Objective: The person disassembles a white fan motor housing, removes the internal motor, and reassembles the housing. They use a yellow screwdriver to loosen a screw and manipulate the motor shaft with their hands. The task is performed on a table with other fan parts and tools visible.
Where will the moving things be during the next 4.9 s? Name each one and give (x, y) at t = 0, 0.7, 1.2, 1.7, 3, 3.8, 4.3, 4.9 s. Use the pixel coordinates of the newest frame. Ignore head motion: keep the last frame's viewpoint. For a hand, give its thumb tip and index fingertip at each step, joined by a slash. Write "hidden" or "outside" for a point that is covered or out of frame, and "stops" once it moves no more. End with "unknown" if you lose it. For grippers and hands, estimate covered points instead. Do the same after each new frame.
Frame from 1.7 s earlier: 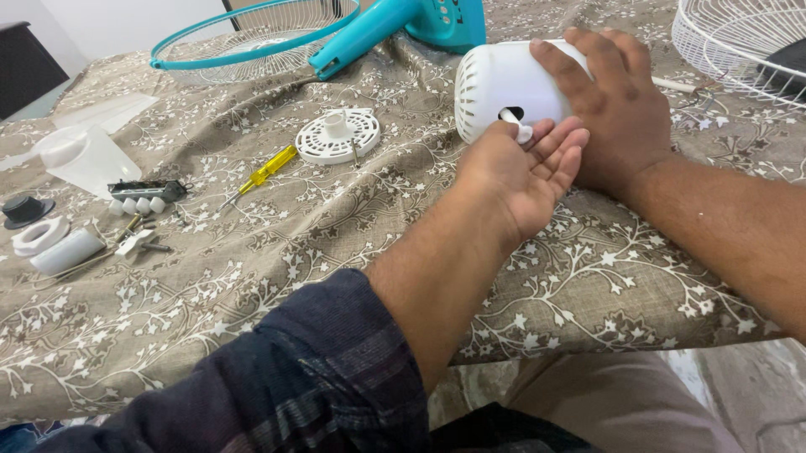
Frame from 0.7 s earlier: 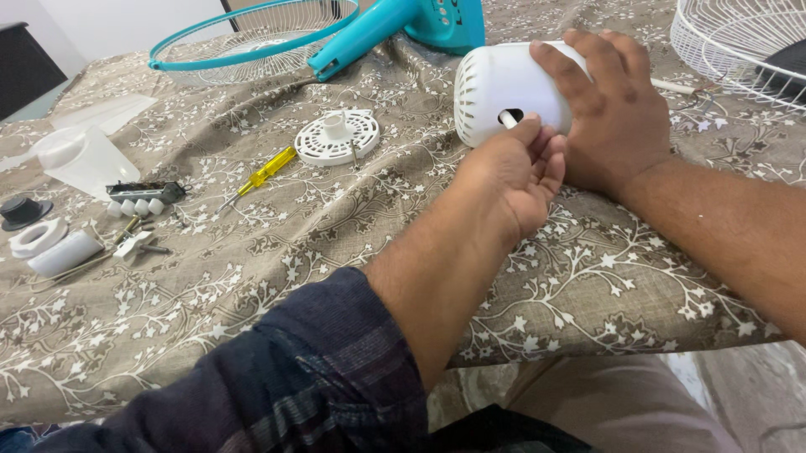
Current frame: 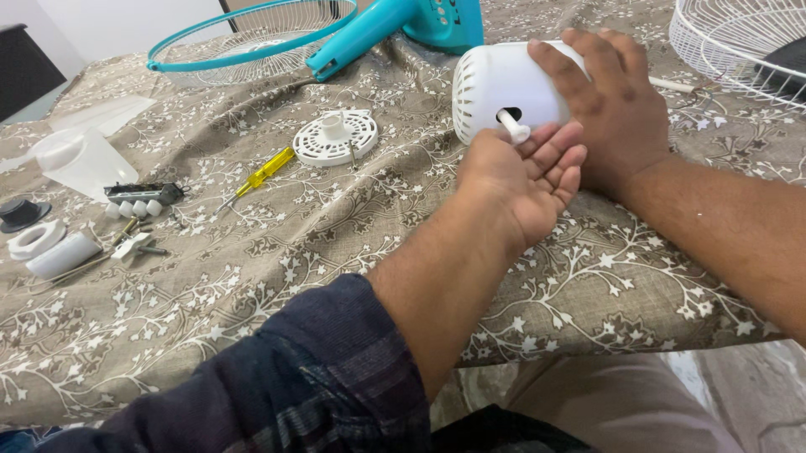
white plastic oscillation knob: (514, 127) (511, 121) (509, 120) (507, 120) (524, 126) (543, 108) (533, 108) (542, 98)
left hand: (515, 140)/(551, 131) (536, 113)/(549, 117) (530, 114)/(545, 125) (532, 108)/(546, 124) (517, 124)/(540, 136) (551, 113)/(566, 129) (506, 146)/(502, 41) (500, 140)/(492, 45)
right hand: (541, 117)/(541, 55) (540, 127)/(541, 54) (537, 128)/(540, 54) (539, 128)/(536, 54) (544, 122)/(542, 61) (546, 128)/(558, 59) (527, 123)/(543, 107) (543, 114)/(566, 103)

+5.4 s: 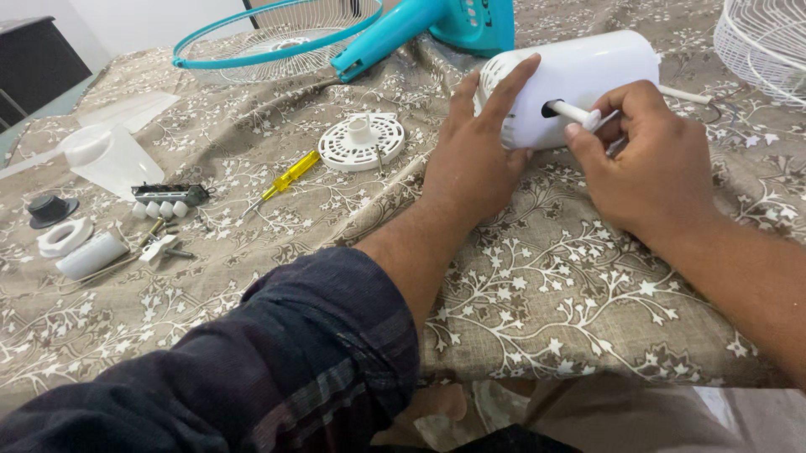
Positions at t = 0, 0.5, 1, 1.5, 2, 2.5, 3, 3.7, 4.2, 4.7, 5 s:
right hand: (574, 125)/(600, 114) (574, 124)/(597, 119) (570, 124)/(592, 133) (575, 120)/(595, 140) (571, 136)/(597, 112) (598, 99)/(578, 150) (588, 99)/(580, 153) (577, 138)/(595, 166) (570, 121)/(599, 130) (569, 126)/(599, 123) (570, 133)/(607, 132)

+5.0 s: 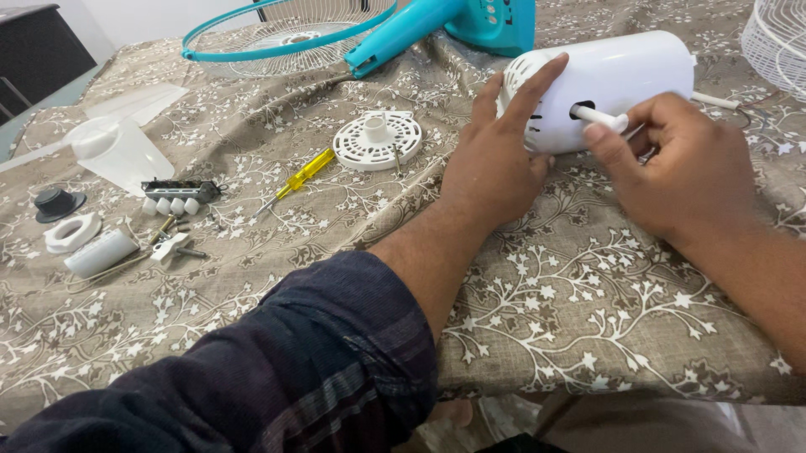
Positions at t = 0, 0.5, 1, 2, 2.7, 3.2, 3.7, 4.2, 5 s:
right hand: (596, 139)/(634, 138) (622, 111)/(618, 158) (628, 114)/(625, 149) (631, 114)/(640, 135) (620, 126)/(626, 159) (607, 122)/(626, 141) (611, 129)/(636, 140) (598, 139)/(626, 131) (606, 133)/(637, 119)

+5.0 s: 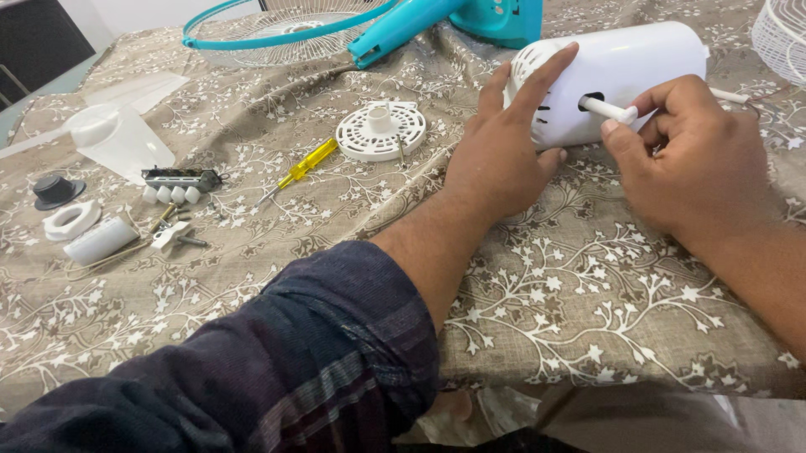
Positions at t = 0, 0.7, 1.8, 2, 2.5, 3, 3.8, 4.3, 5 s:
white plastic oscillation knob: (612, 111) (608, 110) (608, 109) (608, 108) (615, 112) (614, 109) (615, 109) (609, 108) (600, 134)
left hand: (558, 161)/(571, 49) (561, 160)/(572, 46) (562, 160)/(571, 47) (563, 160)/(573, 44) (563, 162)/(573, 47) (565, 159)/(573, 43) (564, 160)/(572, 44) (565, 159)/(572, 45) (580, 144)/(571, 56)
right hand: (614, 126)/(645, 111) (629, 107)/(627, 151) (643, 103)/(647, 124) (630, 116)/(639, 135) (618, 125)/(642, 133) (616, 125)/(647, 114) (617, 124)/(644, 129) (623, 122)/(635, 143) (598, 146)/(613, 143)

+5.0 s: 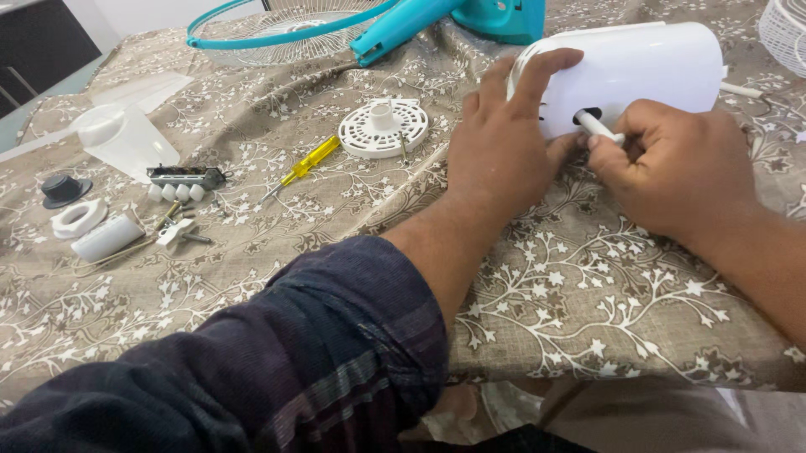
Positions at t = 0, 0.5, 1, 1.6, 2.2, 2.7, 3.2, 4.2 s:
white plastic oscillation knob: (601, 130) (607, 134) (611, 128) (607, 124) (616, 123) (618, 119) (612, 116) (578, 91)
left hand: (580, 140)/(571, 51) (577, 141)/(559, 56) (577, 139)/(559, 59) (581, 134)/(561, 57) (588, 130)/(563, 53) (588, 125)/(564, 51) (583, 128)/(559, 55) (585, 110)/(492, 40)
right hand: (598, 142)/(614, 139) (598, 157)/(638, 150) (627, 129)/(612, 159) (619, 108)/(610, 132) (640, 107)/(610, 158) (636, 109)/(620, 152) (606, 129)/(625, 147) (601, 87)/(610, 70)

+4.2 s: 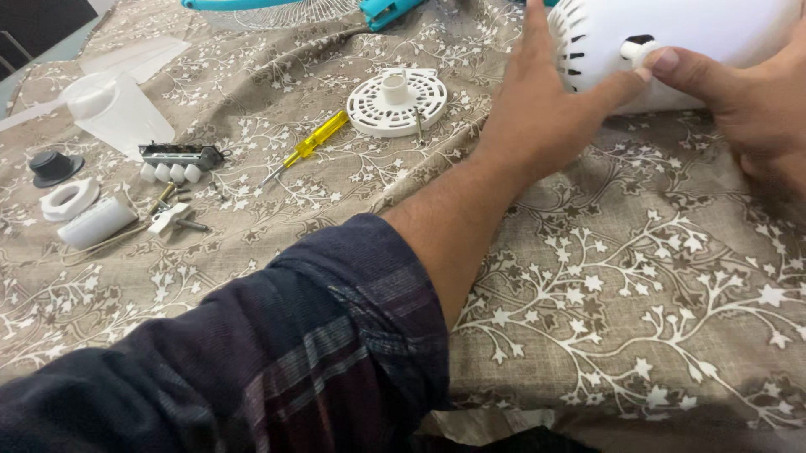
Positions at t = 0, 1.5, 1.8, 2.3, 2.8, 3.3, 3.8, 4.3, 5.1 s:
white fan motor housing with motor: (674, 44) (653, 49) (647, 60) (624, 95) (656, 102) (606, 87) (591, 65) (582, 57) (528, 52)
white plastic oscillation knob: (644, 55) (554, 192) (554, 192) (554, 192) (554, 192) (554, 192) (554, 192) (554, 192) hidden
left hand: (635, 80)/outside (603, 38)/(558, 54) (597, 88)/(554, 37) (571, 171)/outside (604, 196)/outside (548, 65)/(473, 19) (541, 91)/(450, 18) (509, 78)/(470, 48) (575, 154)/(495, 20)
right hand: (660, 52)/(670, 31) outside/(713, 51) outside outside/(737, 45) outside/(724, 16) outside/(631, 7) (727, 4)/(705, 57) (686, 93)/(651, 117) (574, 128)/(567, 110)

